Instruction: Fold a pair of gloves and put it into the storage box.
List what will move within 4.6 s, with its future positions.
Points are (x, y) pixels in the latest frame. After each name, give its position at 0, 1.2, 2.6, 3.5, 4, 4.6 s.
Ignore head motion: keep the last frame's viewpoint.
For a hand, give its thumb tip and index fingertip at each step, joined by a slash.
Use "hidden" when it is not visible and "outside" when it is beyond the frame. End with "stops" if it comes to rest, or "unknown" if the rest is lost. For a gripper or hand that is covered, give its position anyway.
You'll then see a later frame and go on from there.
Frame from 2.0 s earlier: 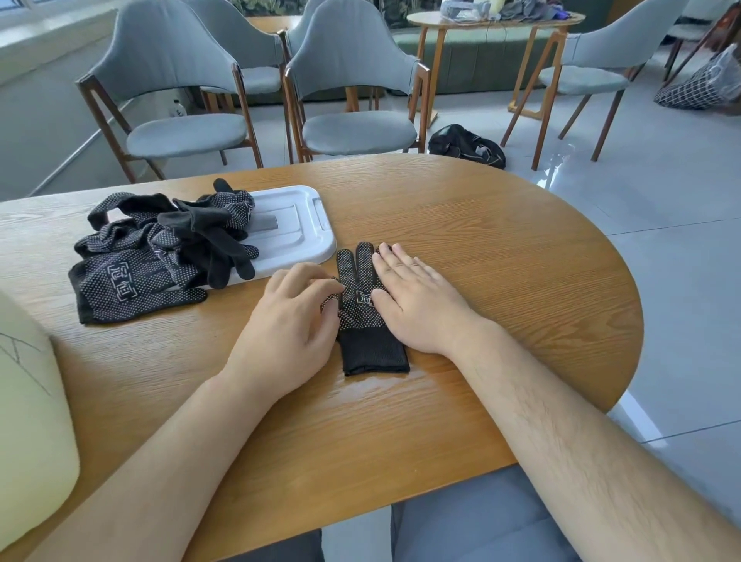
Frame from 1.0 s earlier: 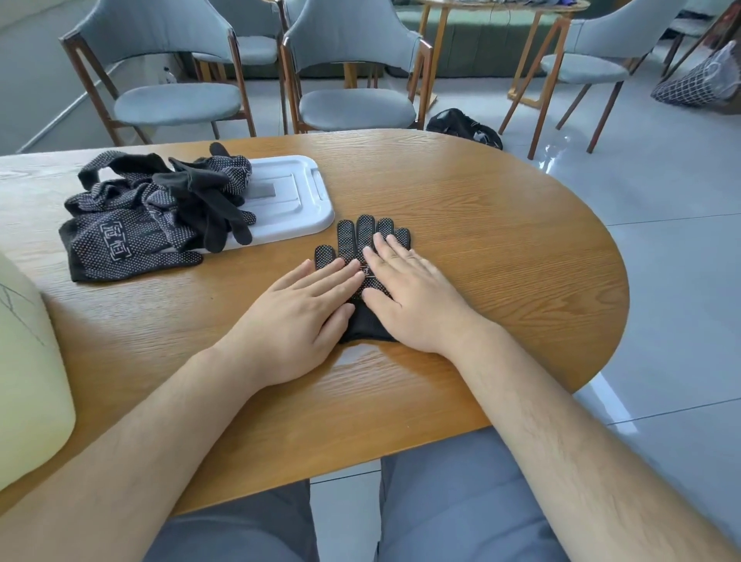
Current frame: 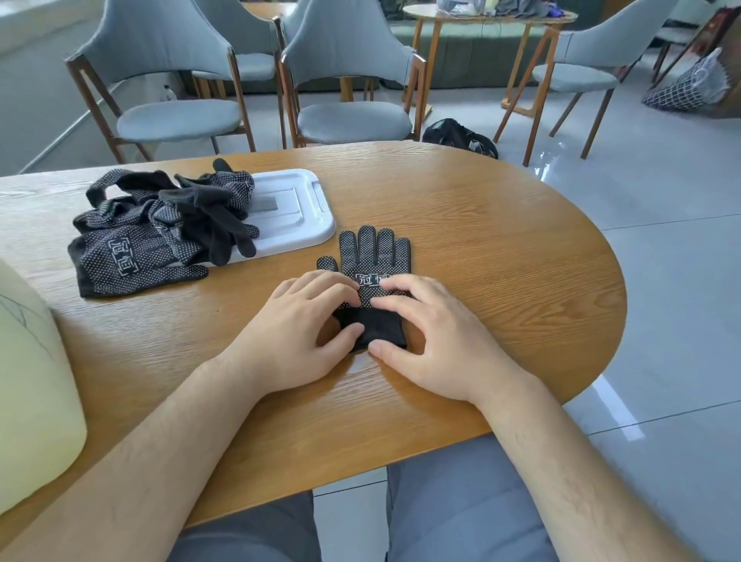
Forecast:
pair of black dotted gloves: (372, 290) (373, 281) (373, 303) (374, 300) (380, 305) (371, 301)
left hand: (359, 326)/(357, 308) (366, 329)/(364, 313) (363, 313)/(363, 295) (366, 317)/(367, 290) (377, 306)/(364, 287) (372, 323)/(360, 287)
right hand: (372, 342)/(372, 298) (386, 319)/(382, 311) (404, 311)/(395, 286) (397, 311)/(389, 288) (404, 284)/(410, 292) (398, 280)/(401, 280)

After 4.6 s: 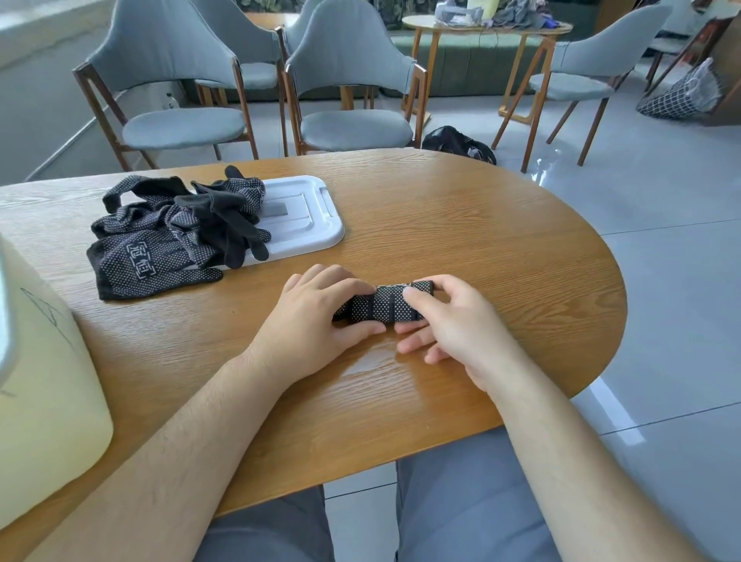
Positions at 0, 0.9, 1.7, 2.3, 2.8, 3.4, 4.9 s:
pair of black dotted gloves: (384, 304) (375, 273) outside outside outside outside outside
black dotted glove: (243, 193) (243, 193) hidden hidden hidden hidden (211, 178)
left hand: (384, 326)/(371, 291) (361, 266)/(367, 261) outside outside outside outside (214, 244)/(218, 218)
right hand: (409, 284)/(411, 284) (406, 265)/(410, 253) outside outside outside outside (242, 197)/(230, 194)

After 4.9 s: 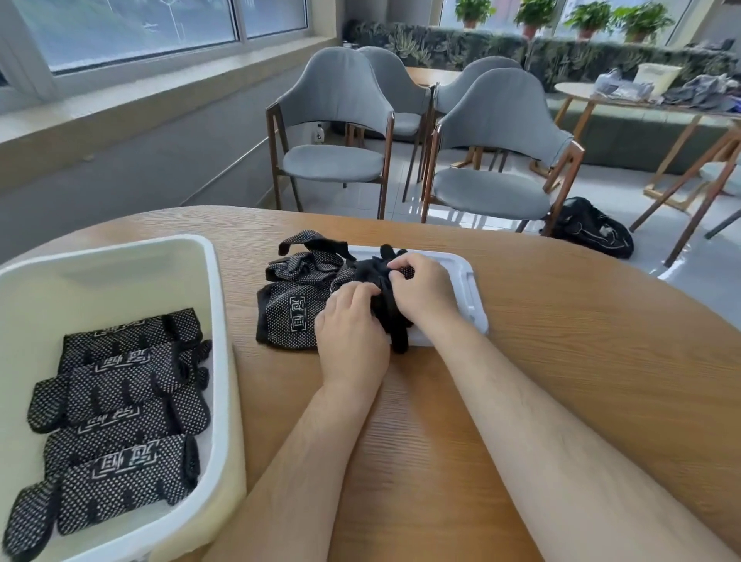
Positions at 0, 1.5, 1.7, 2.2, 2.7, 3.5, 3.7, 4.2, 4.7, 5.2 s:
black dotted glove: (386, 295) (531, 347) (518, 364) (508, 362) (527, 392) (509, 352) (537, 298) (497, 428) (495, 457) (495, 457)
black dotted glove: (391, 269) outside outside outside outside outside outside outside (688, 445) (710, 451)
left hand: (366, 320)/(375, 294) (523, 362)/(550, 359) (495, 324)/(525, 321) (494, 342)/(525, 318) (522, 344)/(506, 321) (520, 303)/(519, 304) (514, 307)/(516, 302) (478, 494)/(483, 484) (567, 406)/(559, 400) (606, 406)/(587, 397)
right hand: (397, 273)/(386, 267) (523, 367)/(528, 346) (563, 344)/(572, 313) (524, 354)/(533, 336) (541, 345)/(532, 332) (541, 320)/(535, 319) (567, 317)/(556, 302) (535, 500)/(518, 484) (624, 401)/(620, 378) (625, 405)/(625, 387)

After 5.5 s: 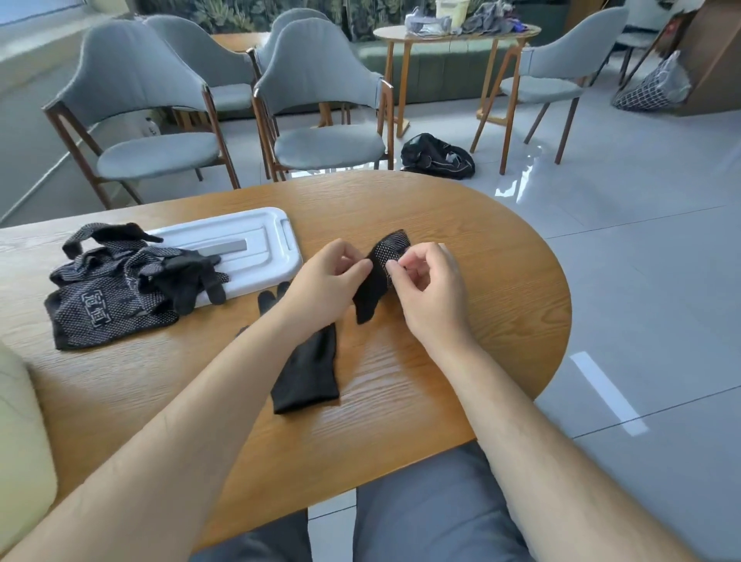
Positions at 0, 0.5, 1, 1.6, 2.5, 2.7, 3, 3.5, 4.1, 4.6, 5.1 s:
black dotted glove: (306, 357) (306, 357) (306, 357) (306, 357) (295, 326) (284, 299) (284, 288) (282, 285) (285, 291) (276, 278) (294, 294)
black dotted glove: (380, 271) (284, 247) (243, 295) (250, 302) (274, 327) (262, 311) (264, 298) (265, 291) (274, 296) (269, 279) (290, 290)
left hand: (368, 258)/(364, 266) (259, 206)/(276, 216) (234, 226)/(239, 235) (259, 323)/(255, 316) (271, 324)/(262, 326) (250, 257)/(239, 283) (243, 238)/(239, 258) (241, 231)/(247, 242) (251, 240)/(254, 250) (250, 210)/(244, 209) (279, 328)/(276, 314)
right hand: (394, 262)/(401, 265) (314, 235)/(314, 216) (284, 224)/(281, 219) (308, 321)/(300, 310) (307, 328)/(304, 320) (287, 256)/(283, 257) (291, 227)/(282, 238) (290, 232)/(282, 223) (291, 233)/(281, 235) (287, 214)/(284, 217) (319, 314)/(310, 300)

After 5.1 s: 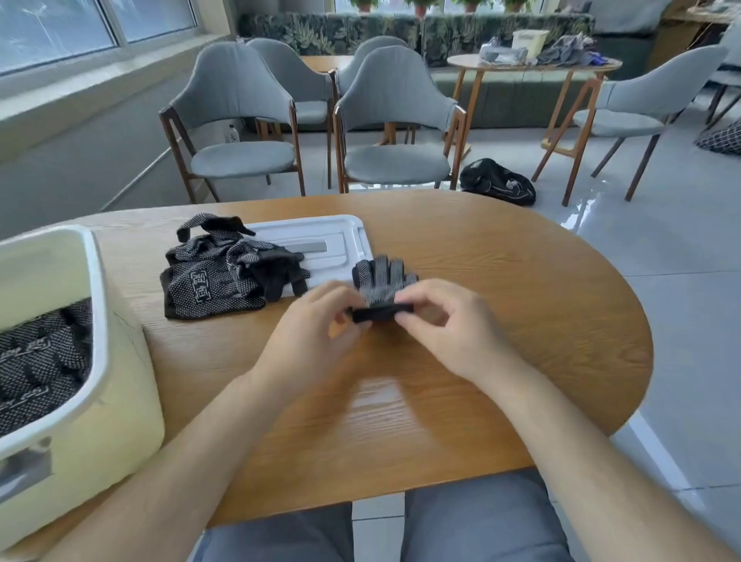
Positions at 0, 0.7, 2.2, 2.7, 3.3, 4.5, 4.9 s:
black dotted glove: (381, 295) (386, 344) (388, 342) (384, 346) stops
black dotted glove: (381, 291) (386, 339) (387, 337) (384, 342) stops
left hand: (362, 325)/(362, 311) (347, 329)/(348, 332) (351, 329)/(343, 330) (361, 343)/(354, 334) (359, 349)/(351, 330) (364, 317)/(359, 301) (389, 330)/(385, 298)
right hand: (401, 317)/(395, 303) (394, 333)/(388, 335) (373, 381)/(373, 381) (377, 310)/(372, 313) (360, 294)/(361, 294) (374, 290)/(377, 291) (395, 292)/(399, 291)

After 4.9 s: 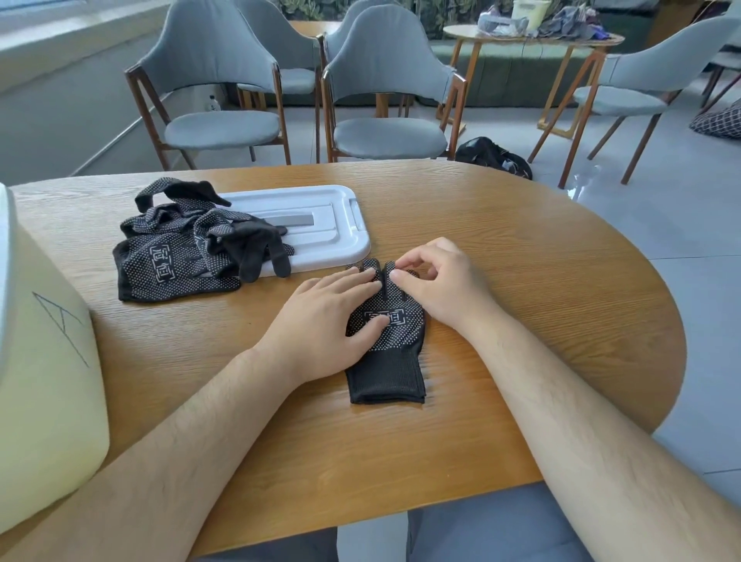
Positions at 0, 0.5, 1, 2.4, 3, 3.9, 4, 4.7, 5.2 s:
left hand: (386, 315)/(381, 277) (386, 315)/(382, 281) (385, 314)/(381, 280) (404, 329)/(397, 287) (404, 329)/(398, 287) (405, 330)/(398, 288) (405, 329)/(398, 288) (410, 384)/(416, 372) (395, 341)/(401, 338)
right hand: (392, 270)/(396, 270) (392, 262)/(396, 252) (384, 259)/(385, 245) (403, 271)/(404, 264) (401, 272)/(410, 273) (407, 265)/(412, 250) (406, 266)/(411, 249) (406, 268)/(404, 259) (394, 273)/(397, 266)

